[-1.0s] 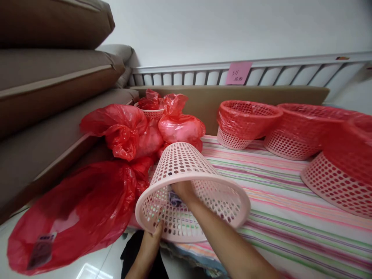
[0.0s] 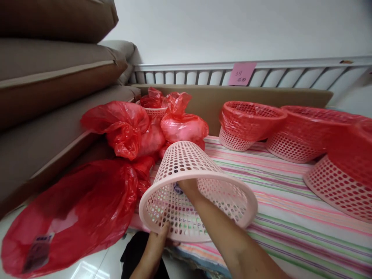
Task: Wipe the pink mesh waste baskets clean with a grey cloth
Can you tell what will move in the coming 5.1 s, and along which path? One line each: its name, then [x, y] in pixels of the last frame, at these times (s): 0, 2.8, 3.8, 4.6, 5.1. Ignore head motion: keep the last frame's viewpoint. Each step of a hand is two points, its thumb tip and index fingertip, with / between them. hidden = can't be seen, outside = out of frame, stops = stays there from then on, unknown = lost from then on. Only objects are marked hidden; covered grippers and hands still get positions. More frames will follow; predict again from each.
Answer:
pink mesh waste basket: [194, 192] [218, 230] outside [221, 251] hidden
grey cloth: [178, 188] outside [284, 237] [267, 248] [282, 251]
left hand: [170, 219]/[165, 209] [191, 197]/[190, 168] [241, 233]/[254, 222] [210, 258]/[212, 232] unknown
right hand: [178, 173]/[177, 164] outside/[355, 265] [293, 250]/[274, 213] outside/[279, 245] [301, 268]/[293, 229]

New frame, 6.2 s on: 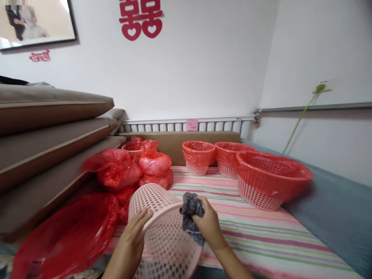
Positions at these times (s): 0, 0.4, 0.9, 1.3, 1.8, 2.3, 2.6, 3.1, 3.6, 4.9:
pink mesh waste basket: [164, 232] [180, 242] [171, 231] [169, 236] [165, 229] [174, 237] [167, 233] [174, 234] [183, 233] [184, 242]
grey cloth: [192, 215] [158, 207] [196, 199] [162, 194] [189, 198] [151, 197] [166, 188] [180, 191] [152, 195] [200, 198]
left hand: [145, 230]/[155, 215] [156, 227]/[170, 202] [135, 238]/[145, 207] [149, 212]/[164, 193] [137, 229]/[142, 204] [153, 210]/[161, 195] [141, 223]/[148, 200] [146, 219]/[160, 193] [147, 221]/[158, 196] [145, 236]/[149, 215]
right hand: [196, 213]/[194, 199] [172, 209]/[158, 199] [199, 194]/[198, 181] [172, 198]/[164, 187] [192, 196]/[189, 183] [159, 202]/[152, 193] [175, 194]/[169, 181] [190, 193]/[182, 179] [162, 194]/[151, 188] [206, 199]/[203, 184]

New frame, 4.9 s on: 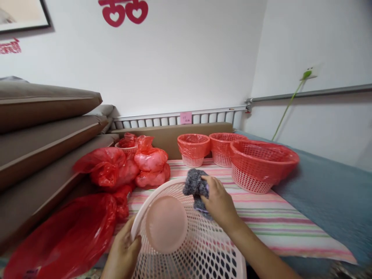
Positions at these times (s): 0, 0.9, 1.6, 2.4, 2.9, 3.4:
pink mesh waste basket: [183, 234] [181, 237] [185, 231] [180, 233] [180, 230] [174, 236]
grey cloth: [197, 189] [175, 184] [149, 193] [202, 192] [170, 180] [169, 184]
left hand: [143, 233]/[146, 212] [143, 231]/[146, 209] [149, 215]/[163, 193] [153, 215]/[163, 194] [150, 215]/[158, 193] [147, 212]/[157, 193]
right hand: [203, 190]/[199, 176] [186, 189]/[179, 177] [163, 193]/[152, 188] [208, 190]/[207, 178] [181, 185]/[173, 175] [176, 189]/[169, 180]

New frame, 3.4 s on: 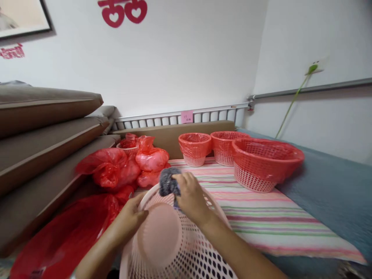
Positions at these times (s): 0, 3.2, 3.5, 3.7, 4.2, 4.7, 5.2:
pink mesh waste basket: [174, 236] [183, 219] [175, 240] [173, 237] [169, 226] [168, 233] [168, 227]
grey cloth: [170, 184] [203, 197] [205, 203] [201, 200] [188, 193] [176, 201] [187, 197]
left hand: [148, 212]/[157, 193] [135, 268]/[131, 214] unknown
right hand: [176, 189]/[169, 180] [199, 188]/[201, 180] [202, 189]/[205, 183] unknown

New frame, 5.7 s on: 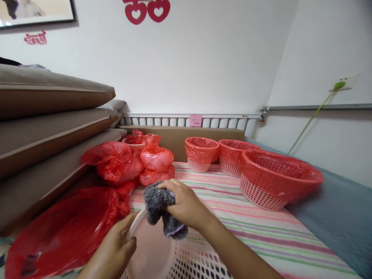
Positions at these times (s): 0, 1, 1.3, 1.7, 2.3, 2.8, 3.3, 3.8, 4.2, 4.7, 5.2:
pink mesh waste basket: [173, 250] [184, 249] [178, 245] [176, 235] [182, 248] [174, 240] [175, 244] [167, 238] [163, 234] [186, 237] [181, 237]
grey cloth: [162, 208] [155, 214] [176, 206] [221, 225] [159, 212] [211, 221] [177, 202] [191, 206] [201, 214] [169, 199] [204, 207]
left hand: [136, 241]/[148, 213] [153, 229]/[164, 209] [145, 236]/[153, 215] [140, 228]/[145, 210] [152, 231]/[164, 215] [135, 243]/[146, 213] [150, 221]/[168, 194] [136, 230]/[146, 204] [140, 219]/[153, 196] [152, 224]/[160, 203] [144, 232]/[149, 212]
right hand: [166, 204]/[157, 190] [164, 210]/[156, 195] [179, 199]/[172, 186] [217, 205]/[216, 196] [167, 214]/[158, 198] [212, 205]/[212, 198] [181, 200]/[173, 186] [193, 198]/[191, 187] [201, 197]/[201, 188] [178, 199]/[169, 186] [207, 200]/[204, 187]

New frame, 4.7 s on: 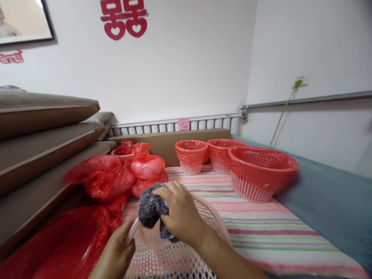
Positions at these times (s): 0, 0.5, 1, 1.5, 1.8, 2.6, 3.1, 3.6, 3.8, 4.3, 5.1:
pink mesh waste basket: [174, 246] [172, 246] [172, 241] [179, 246] [170, 246] [160, 253] [156, 248] [170, 255] [169, 259] [162, 249] [162, 255]
grey cloth: [154, 208] [190, 211] [177, 231] [145, 220] [173, 206] [141, 232] [197, 228] [167, 213] [171, 215] [206, 216] [182, 204]
left hand: [140, 238]/[148, 214] [132, 249]/[138, 226] [137, 250]/[148, 214] [146, 255]/[154, 234] [133, 255]/[138, 228] [158, 222]/[161, 207] [128, 254]/[142, 220] [141, 243]/[163, 205] [140, 249]/[162, 211] [136, 234]/[147, 207] [137, 236]/[154, 202]
right hand: [163, 208]/[153, 196] [193, 204]/[190, 191] [192, 238]/[179, 222] [158, 228]/[144, 208] [179, 204]/[169, 189] [159, 234]/[139, 216] [197, 213]/[198, 202] [180, 210]/[167, 192] [181, 214]/[166, 196] [205, 204]/[207, 195] [183, 198]/[179, 184]

